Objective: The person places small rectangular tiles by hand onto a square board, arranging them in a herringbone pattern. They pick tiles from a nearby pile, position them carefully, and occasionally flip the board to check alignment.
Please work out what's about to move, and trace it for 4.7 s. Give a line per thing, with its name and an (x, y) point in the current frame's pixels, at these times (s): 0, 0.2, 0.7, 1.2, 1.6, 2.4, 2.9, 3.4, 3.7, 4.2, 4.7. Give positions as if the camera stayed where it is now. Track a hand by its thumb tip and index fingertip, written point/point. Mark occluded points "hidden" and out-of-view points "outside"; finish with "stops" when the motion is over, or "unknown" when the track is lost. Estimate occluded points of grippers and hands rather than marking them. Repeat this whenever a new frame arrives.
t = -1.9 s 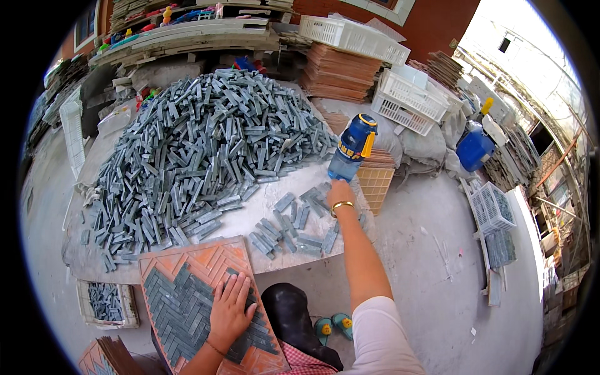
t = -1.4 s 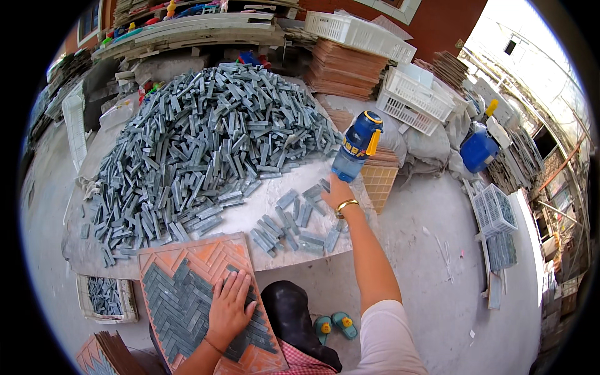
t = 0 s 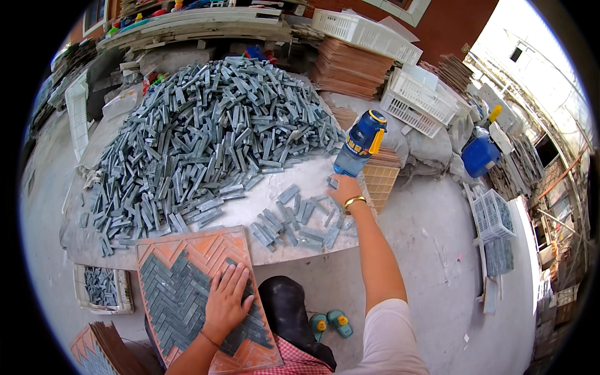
small handful of gray tiles: (333, 184) (327, 196) (352, 191) (350, 192) (334, 200) (349, 227) (348, 215) (339, 237) (348, 235) (339, 239) (326, 208)
right hand: (325, 194)/(329, 180) (323, 203)/(321, 190) (354, 180)/(351, 177) (341, 197)/(351, 184) (326, 208)/(335, 192) (345, 235)/(351, 219) (336, 219)/(344, 213) (326, 227)/(327, 224) (348, 223)/(342, 218) (333, 224)/(337, 219) (319, 214)/(332, 206)

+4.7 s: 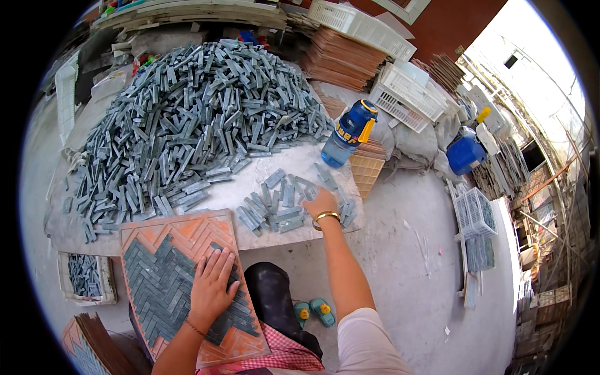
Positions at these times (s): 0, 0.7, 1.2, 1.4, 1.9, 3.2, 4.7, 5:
small handful of gray tiles: (310, 195) (319, 228) (275, 238) (247, 256) (188, 281) hidden hidden hidden
dark gray tile: hidden hidden hidden hidden hidden (228, 233) (217, 254) (221, 255)
left hand: (235, 283)/(231, 255) (236, 284)/(231, 256) (241, 282)/(234, 255) (231, 272)/(217, 245) (172, 284)/(179, 274) (163, 302)/(157, 292) (166, 299)/(159, 293) (167, 299)/(160, 294)
right hand: (303, 201)/(316, 194) (309, 212)/(310, 205) (276, 223)/(264, 217) (241, 244)/(236, 234) (204, 275)/(202, 260) (234, 241)/(237, 235) (223, 257)/(223, 253) (225, 247)/(223, 244)

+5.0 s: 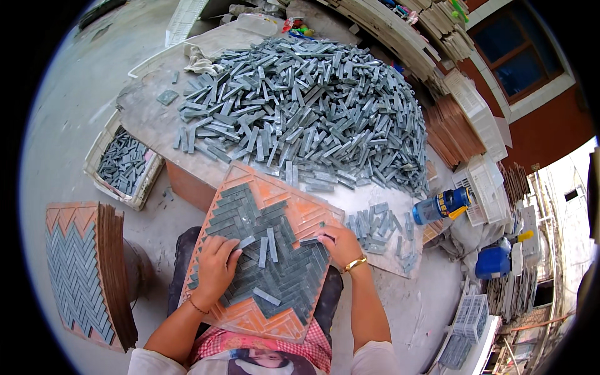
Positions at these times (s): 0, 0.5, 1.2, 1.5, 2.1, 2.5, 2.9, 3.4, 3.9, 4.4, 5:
gray rectangular tile: (273, 245) (273, 245) (274, 243) (304, 231) (301, 227) hidden hidden hidden hidden hidden hidden
gray rectangular tile: (246, 242) (245, 242) (248, 242) (248, 242) (248, 243) (250, 244) (290, 245) (307, 233) stops
left hand: (239, 252)/(236, 244) (238, 253)/(236, 243) (242, 252)/(240, 244) (242, 252)/(239, 243) (241, 252)/(239, 244) (242, 254)/(239, 245) (279, 256)/(283, 248) (279, 236)/(288, 213) (275, 244)/(282, 219) unknown
right hand: (320, 237)/(318, 234) (306, 240)/(308, 237) (274, 250)/(282, 243) (307, 233)/(309, 229) (294, 226)/(300, 220) (275, 238)/(280, 227) (291, 248)/(298, 243) (320, 228)/(320, 229) (313, 227)/(314, 224) (316, 232)/(317, 224) (308, 234)/(305, 228)

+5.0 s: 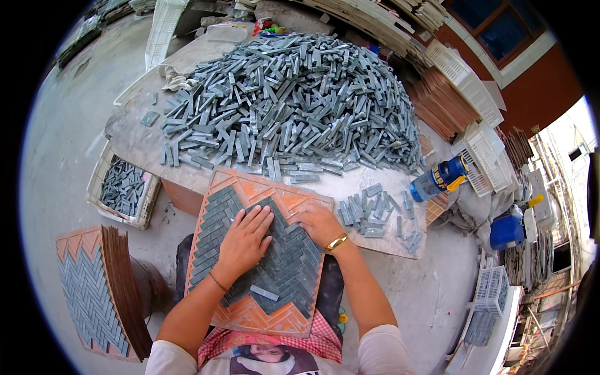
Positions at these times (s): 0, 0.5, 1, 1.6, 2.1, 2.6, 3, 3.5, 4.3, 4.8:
gray rectangular tile: (253, 250) (253, 250) (251, 240) (292, 273) (297, 235) (303, 205) (298, 212) hidden hidden hidden
light gray rectangular tile: (264, 292) (264, 292) (264, 292) (264, 292) (264, 292) (264, 292) (264, 292) (264, 292) (274, 278) (363, 224)
right hand: (300, 226)/(295, 220) (290, 225)/(295, 216) (250, 246)/(265, 237) (283, 280)/(295, 268) (289, 241)/(291, 230) (304, 208)/(298, 201) (301, 209)/(294, 205) (301, 200)/(299, 197) (273, 280)/(272, 270) (354, 220)/(356, 218)

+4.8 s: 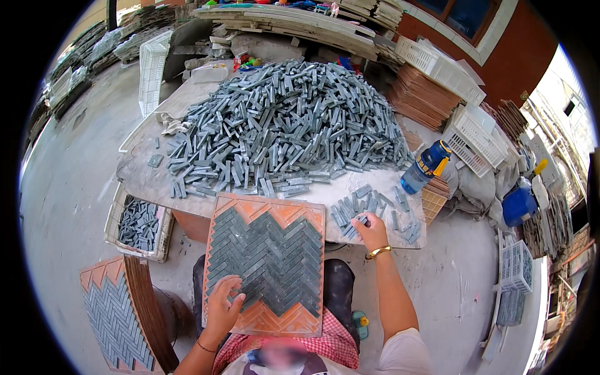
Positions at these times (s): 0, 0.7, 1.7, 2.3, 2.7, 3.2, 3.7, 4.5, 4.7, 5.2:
large handful of gray tiles: (346, 214) (352, 205) (350, 213) (331, 243) (277, 275) (261, 290) (252, 293) hidden hidden hidden
left hand: (242, 297)/(239, 282) (205, 300)/(204, 291) (214, 298)/(212, 289) (282, 244)/(293, 238) (263, 263)/(282, 255) (253, 281)/(271, 273) (256, 284)/(274, 276) (141, 237)/(158, 235) (191, 270)/(190, 259) (244, 285)/(225, 256)
right hand: (350, 222)/(353, 220) (328, 217)/(337, 199) (342, 210)/(352, 196) (344, 228)/(335, 220) (297, 255)/(288, 246) (302, 269)/(291, 262) (289, 275)/(281, 272) (287, 287)/(289, 271) (294, 292)/(294, 278) (311, 289)/(312, 277)

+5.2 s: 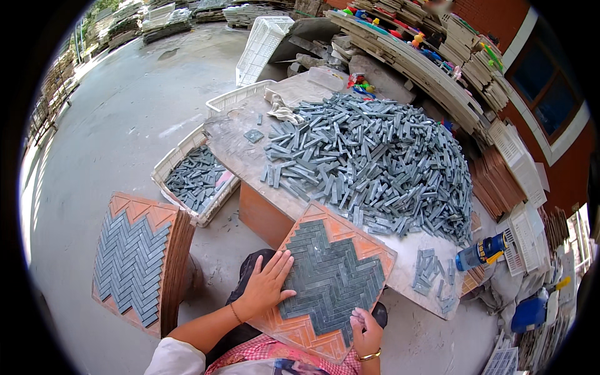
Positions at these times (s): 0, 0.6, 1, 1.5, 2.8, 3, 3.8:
orange tray with gray herringbone tiles: (324, 277) (322, 279) (322, 278) (322, 279) (334, 281) (346, 285) (349, 283)
left hand: (294, 293)/(289, 259) (274, 275)/(271, 244) (266, 290)/(266, 262) (256, 300)/(257, 295) (286, 227)/(290, 214) (302, 224)/(305, 212) (284, 225)/(283, 224)
right hand: (353, 320)/(358, 310) (364, 320)/(369, 309) (361, 320)/(365, 310) (357, 323)/(361, 315) (377, 318)/(380, 311) (380, 318)/(384, 313) (380, 316)/(389, 311)

